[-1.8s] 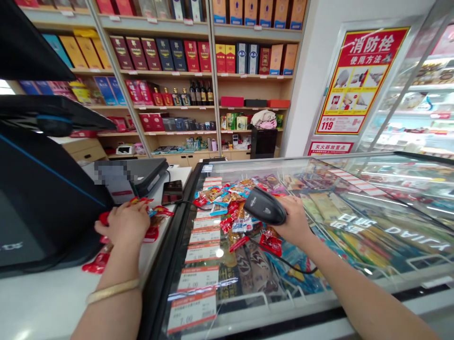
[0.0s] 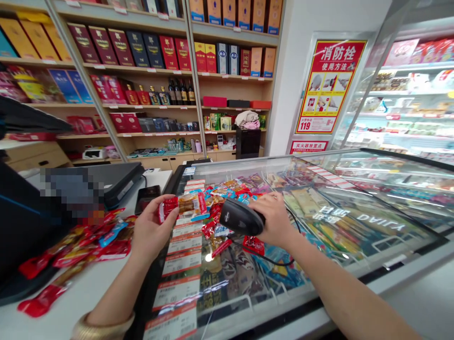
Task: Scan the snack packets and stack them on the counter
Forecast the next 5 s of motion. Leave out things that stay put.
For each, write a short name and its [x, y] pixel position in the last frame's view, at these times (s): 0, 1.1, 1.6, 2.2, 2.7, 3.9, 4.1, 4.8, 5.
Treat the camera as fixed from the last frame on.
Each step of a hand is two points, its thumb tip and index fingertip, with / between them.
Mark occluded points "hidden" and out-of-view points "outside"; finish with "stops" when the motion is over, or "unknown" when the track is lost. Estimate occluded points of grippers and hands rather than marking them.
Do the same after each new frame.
black barcode scanner: [242, 217] [243, 217] [246, 214] [247, 209] [247, 209] [233, 229] [233, 231] [240, 221] [241, 219]
long red snack packet: [184, 205] [148, 199] [86, 225] hidden hidden hidden hidden hidden hidden
blue snack packet: hidden hidden hidden [189, 198] [193, 206] [197, 214] [198, 215] [124, 192] [91, 210]
left hand: [178, 207]/[173, 198] [145, 203]/[136, 194] [108, 218]/[115, 209] [194, 218]/[205, 219] [191, 207]/[193, 200] [200, 224]/[200, 203] [200, 226]/[201, 204] [124, 202]/[128, 196] [107, 207]/[103, 208]
right hand: [246, 226]/[244, 215] [247, 225]/[245, 216] [250, 222]/[248, 213] [252, 218]/[249, 209] [252, 217]/[249, 208] [239, 234]/[238, 226] [238, 237]/[238, 227] [245, 227]/[243, 219] [245, 225]/[244, 216]

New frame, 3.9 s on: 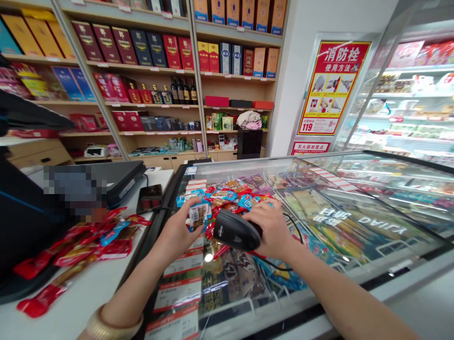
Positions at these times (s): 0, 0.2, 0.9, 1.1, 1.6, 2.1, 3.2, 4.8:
black barcode scanner: [236, 230] [236, 232] [243, 222] [244, 220] [247, 208] [238, 187] [229, 201] [237, 195]
blue snack packet: [199, 214] [201, 215] [123, 191] [91, 209] outside stops
blue snack packet: hidden hidden [201, 213] [201, 213] [201, 213] [190, 198] [183, 184] [121, 205]
left hand: [202, 224]/[202, 203] [203, 226]/[203, 204] [127, 201]/[130, 195] [109, 205]/[105, 206] [192, 205]/[197, 194] [187, 201]/[191, 201] [186, 190]/[186, 188] [193, 209]/[196, 206]
right hand: [242, 236]/[241, 227] [241, 238]/[241, 228] [247, 229]/[246, 220] [248, 226]/[246, 217] [251, 214]/[249, 205] [242, 197]/[242, 189] [232, 211]/[232, 200] [237, 205]/[238, 195]

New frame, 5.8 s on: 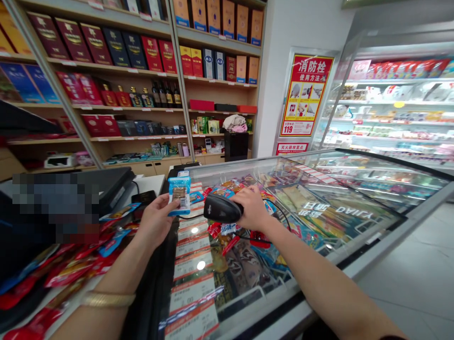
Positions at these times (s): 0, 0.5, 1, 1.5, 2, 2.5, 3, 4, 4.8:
black barcode scanner: [223, 209] [222, 210] [228, 204] [232, 200] [231, 199] [226, 201] [223, 207] [238, 190] [240, 185]
blue snack packet: [179, 195] [177, 196] [127, 210] [120, 216] stops
blue snack packet: [196, 196] [196, 196] [196, 196] [196, 196] [189, 188] [185, 188] [190, 190] [134, 210] [160, 209]
left hand: [182, 201]/[175, 196] [179, 200]/[173, 195] [117, 212]/[114, 214] [185, 207]/[186, 199] [179, 199]/[182, 204] [175, 200]/[177, 198] [182, 202]/[182, 199] [132, 208]/[122, 214] [220, 219]/[225, 209]
right hand: [228, 217]/[226, 207] [228, 218]/[225, 207] [233, 212]/[231, 205] [235, 209]/[235, 200] [235, 208]/[234, 199] [231, 211]/[230, 202] [229, 215]/[227, 205] [240, 200]/[241, 193] [242, 196]/[244, 188]

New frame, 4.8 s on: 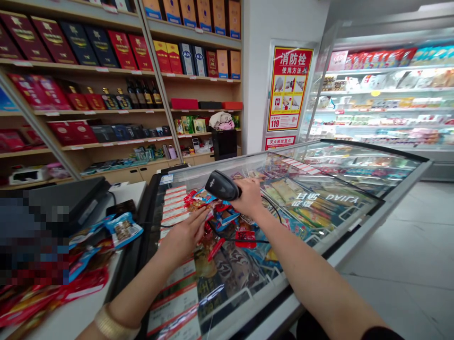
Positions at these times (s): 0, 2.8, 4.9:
left hand: [203, 224]/[209, 213] [209, 247]/[217, 238] unknown
right hand: [226, 197]/[228, 189] [219, 203]/[221, 193] [218, 204]/[222, 194]

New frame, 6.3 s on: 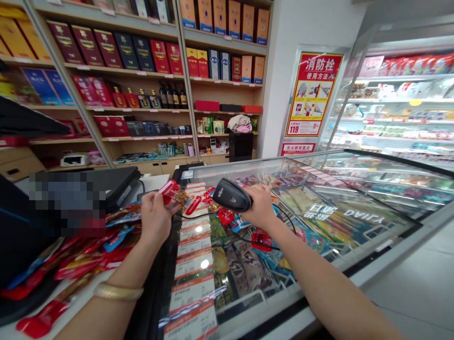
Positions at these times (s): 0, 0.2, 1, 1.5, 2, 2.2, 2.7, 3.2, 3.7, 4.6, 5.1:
black barcode scanner: [232, 196] [223, 206] [223, 208] [241, 191] [247, 185] [247, 185] [246, 185] [245, 185] [246, 185] [228, 205] [235, 199]
long red snack packet: [180, 196] [181, 197] [181, 197] [101, 187] hidden hidden hidden hidden hidden hidden hidden
long red snack packet: hidden hidden hidden [225, 214] [225, 214] [225, 214] [225, 214] [223, 212] [196, 200] [191, 199] [171, 188]
left hand: [163, 190]/[158, 194] [162, 191]/[155, 195] [162, 190]/[156, 195] [96, 189]/[101, 189] [130, 198]/[124, 188] [186, 201]/[185, 187] [223, 240]/[233, 225] [216, 229]/[223, 224] [195, 204]/[191, 197] [187, 201]/[177, 194] [166, 195]/[159, 191]
right hand: [233, 208]/[236, 198] [228, 217]/[228, 206] [228, 218]/[227, 208] [244, 200]/[245, 192] [251, 196]/[252, 189] [251, 195]/[252, 188] [250, 195]/[251, 189] [249, 195]/[250, 189] [250, 195]/[250, 188] [238, 211]/[235, 204] [241, 206]/[238, 197]

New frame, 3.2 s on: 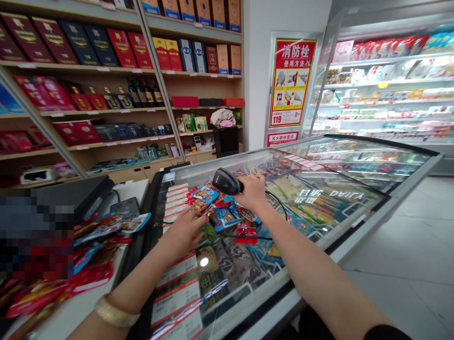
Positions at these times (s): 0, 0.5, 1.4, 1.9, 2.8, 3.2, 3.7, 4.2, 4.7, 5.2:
black barcode scanner: [227, 182] [227, 182] [210, 205] [217, 198] [226, 184] [225, 183] [213, 195] [205, 202] [212, 196] [220, 187]
long red snack packet: [207, 212] [175, 204] [169, 204] [144, 196] hidden hidden hidden hidden hidden hidden
short red snack packet: hidden hidden hidden hidden [195, 203] [176, 202] [159, 198] [171, 198] [131, 187] hidden
left hand: [200, 231]/[207, 224] [173, 209]/[169, 202] [163, 207]/[152, 201] [137, 204]/[129, 201] [198, 230]/[206, 214] [181, 211]/[178, 194] [171, 207]/[147, 191] [179, 211]/[159, 194] [132, 204]/[122, 190] [78, 216]/[75, 207]
right hand: [231, 192]/[233, 185] [233, 192]/[232, 184] [221, 210]/[217, 203] [224, 204]/[220, 195] [231, 194]/[231, 186] [231, 193]/[231, 186] [216, 205]/[217, 193] [210, 214]/[211, 202] [216, 206]/[217, 196] [225, 196]/[225, 189]

